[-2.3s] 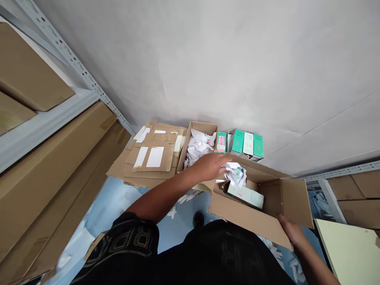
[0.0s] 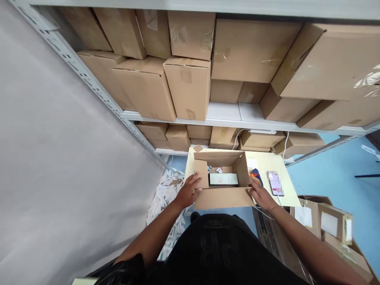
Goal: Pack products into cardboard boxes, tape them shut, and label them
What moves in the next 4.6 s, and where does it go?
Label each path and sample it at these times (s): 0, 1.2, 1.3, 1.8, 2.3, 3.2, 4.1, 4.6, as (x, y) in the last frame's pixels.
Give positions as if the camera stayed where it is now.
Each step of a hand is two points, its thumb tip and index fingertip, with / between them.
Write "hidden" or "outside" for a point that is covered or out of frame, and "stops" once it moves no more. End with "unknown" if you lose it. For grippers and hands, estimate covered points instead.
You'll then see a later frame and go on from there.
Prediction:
brown cardboard shipping box: (221, 179) (217, 170) (217, 171) (219, 172) (218, 173) (219, 177) (219, 177) (222, 175)
blue and orange tape dispenser: (256, 177) (256, 177) (256, 177) (256, 177) (251, 181) (218, 163) (215, 161) (217, 164)
left hand: (201, 189)/(202, 178) (196, 172)/(198, 171) (193, 164)/(194, 162) (206, 168)/(206, 165) (208, 172)/(213, 169) (206, 159)/(209, 164) (194, 164)/(196, 167) (194, 169)/(197, 173)
right hand: (249, 189)/(246, 176) (246, 183)/(244, 177) (244, 177)/(245, 176) (247, 176)/(248, 174) (256, 181)/(259, 183) (225, 166)/(222, 158) (224, 165)/(220, 157) (226, 169)/(221, 158)

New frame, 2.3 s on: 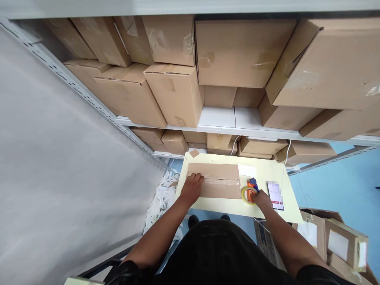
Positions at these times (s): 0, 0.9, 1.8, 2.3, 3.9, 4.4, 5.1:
blue and orange tape dispenser: (249, 191) (210, 173) (207, 171) (208, 175) (260, 181) (256, 193) (248, 191)
left hand: (198, 183)/(204, 180) (195, 171)/(198, 175) (185, 174)/(186, 176) (186, 178)/(190, 182) unknown
right hand: (253, 193)/(257, 194) (216, 178)/(212, 169) (214, 178)/(211, 169) (216, 181)/(212, 169) (273, 187)/(262, 176) (258, 192)/(256, 187) (239, 202)/(240, 189)

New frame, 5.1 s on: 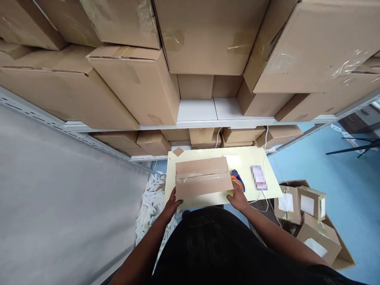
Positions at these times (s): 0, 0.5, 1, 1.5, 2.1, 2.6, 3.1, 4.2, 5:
brown cardboard shipping box: (203, 178) (202, 181) (204, 177) (206, 173) (206, 173) (206, 173) (206, 173) (192, 177) (186, 178)
blue and orange tape dispenser: (237, 181) (237, 181) (238, 181) (248, 183) (256, 194) (246, 211) (234, 212) (218, 178) (216, 189)
right hand: (230, 193)/(229, 181) (223, 181)/(225, 183) (239, 184)/(244, 181) (254, 186)/(253, 178) (261, 199)/(259, 186) (250, 214)/(248, 203) (240, 216)/(237, 205) (220, 182)/(222, 179) (221, 193)/(218, 188)

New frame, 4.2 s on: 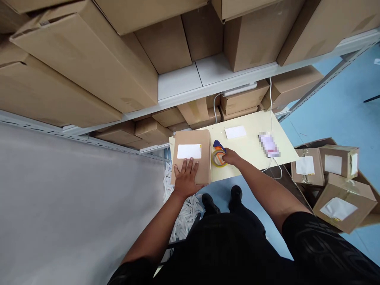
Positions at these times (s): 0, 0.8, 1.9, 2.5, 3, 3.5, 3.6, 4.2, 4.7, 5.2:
brown cardboard shipping box: (192, 157) (185, 159) (191, 176) (194, 158) (192, 152) (187, 153) (188, 154) (189, 154) (190, 156) (190, 157)
blue and orange tape dispenser: (219, 154) (220, 165) hidden (227, 175) (225, 174) (230, 175) (234, 189) (223, 185) (228, 191) (233, 125)
left hand: (205, 184)/(199, 163) (206, 185)/(207, 163) (205, 211)/(207, 183) (212, 184)/(210, 161) (211, 184)/(210, 158) (211, 175)/(210, 159) (214, 172)/(211, 156) (217, 169)/(213, 154) (217, 170)/(213, 154) (215, 174)/(213, 155)
right hand: (222, 157)/(225, 154) (226, 168)/(223, 163) unknown

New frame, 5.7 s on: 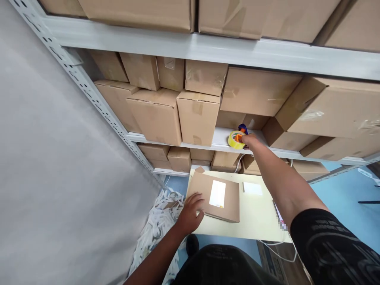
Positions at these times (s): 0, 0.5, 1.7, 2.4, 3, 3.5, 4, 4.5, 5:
brown cardboard shipping box: (214, 198) (215, 199) (222, 204) (224, 209) stops
left hand: (202, 211)/(206, 202) (192, 190)/(193, 189) (210, 218)/(204, 206) (213, 191)/(213, 190) (258, 186)/(258, 188) (250, 190)/(251, 189) (248, 193)/(250, 190) (243, 189)/(245, 190) (247, 190)/(249, 191)

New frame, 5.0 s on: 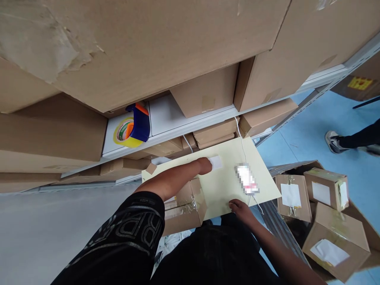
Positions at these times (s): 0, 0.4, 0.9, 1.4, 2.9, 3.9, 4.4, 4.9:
white label sheet: (214, 163) (214, 163) (211, 164) (212, 164) (229, 160) (204, 169) (139, 212) (110, 239)
left hand: (204, 174)/(206, 173) (205, 172)/(206, 170) (211, 156)/(213, 156) (210, 156)/(213, 156) (213, 167)/(220, 157) (179, 188)/(180, 191) outside outside
right hand: (230, 203)/(228, 205) (229, 199)/(227, 201) (220, 178)/(217, 173) (220, 179)/(217, 173) (235, 159)/(236, 165) (199, 179)/(201, 178) (71, 281)/(90, 268) outside

